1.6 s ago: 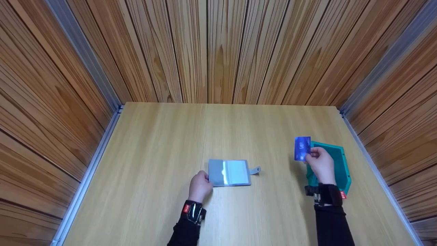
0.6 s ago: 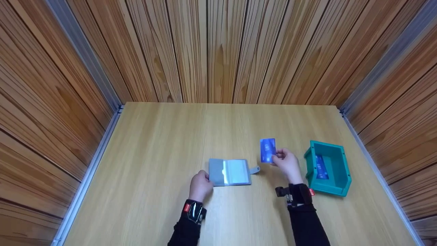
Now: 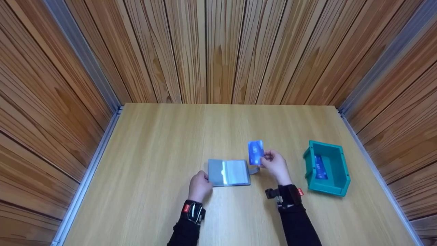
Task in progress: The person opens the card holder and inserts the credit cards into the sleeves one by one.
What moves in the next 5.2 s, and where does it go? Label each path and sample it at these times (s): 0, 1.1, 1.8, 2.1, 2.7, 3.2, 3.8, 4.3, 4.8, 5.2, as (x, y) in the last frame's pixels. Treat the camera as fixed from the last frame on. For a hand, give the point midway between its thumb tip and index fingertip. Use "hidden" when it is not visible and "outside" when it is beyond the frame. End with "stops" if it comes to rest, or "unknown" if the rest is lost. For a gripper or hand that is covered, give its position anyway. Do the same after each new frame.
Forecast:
blue credit card: (256, 152) (243, 158) (236, 161) (232, 162) (229, 164) (229, 164) (229, 163) (226, 164) (225, 167) (223, 168)
left hand: (212, 183) (212, 182) (219, 168) (224, 166) (227, 165) (227, 165) (227, 163) (224, 164) (223, 167) (222, 168)
right hand: (265, 157) (253, 164) (245, 166) (242, 167) (239, 169) (238, 169) (241, 166) (246, 164) (246, 168) (247, 170)

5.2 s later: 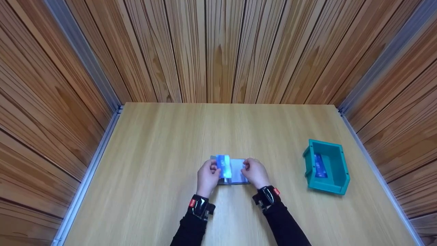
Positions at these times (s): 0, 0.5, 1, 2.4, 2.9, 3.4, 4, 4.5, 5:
blue credit card: (223, 167) (223, 168) (223, 169) (226, 170) (227, 170) (231, 171) (233, 171) stops
left hand: (222, 166) (222, 168) (221, 168) (224, 168) (226, 168) (229, 170) (231, 171) stops

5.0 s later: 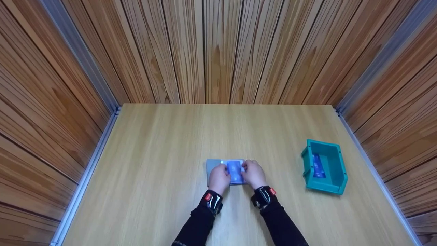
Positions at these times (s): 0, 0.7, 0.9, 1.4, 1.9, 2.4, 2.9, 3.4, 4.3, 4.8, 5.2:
left hand: (231, 173) (231, 172) (229, 171) (224, 166) (219, 165) (212, 165) (211, 166) (212, 170) stops

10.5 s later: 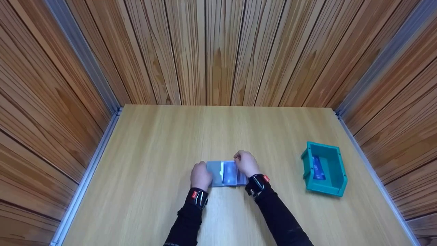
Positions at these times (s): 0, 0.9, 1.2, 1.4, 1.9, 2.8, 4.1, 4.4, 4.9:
blue credit card: (231, 173) (228, 172) (228, 172) (227, 172) (224, 172) (221, 173) (217, 173) stops
right hand: (239, 160) (236, 158) (234, 158) (232, 157) (228, 157) (225, 159) (226, 164) (230, 162) (242, 160)

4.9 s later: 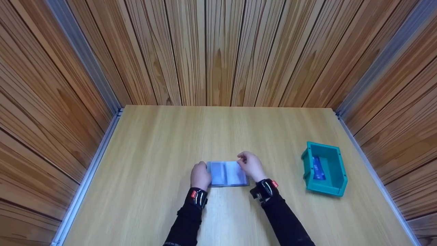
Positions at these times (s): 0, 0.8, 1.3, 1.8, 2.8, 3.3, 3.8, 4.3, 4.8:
right hand: (242, 160) (268, 156) (286, 156) (303, 154) (323, 161) (322, 167) stops

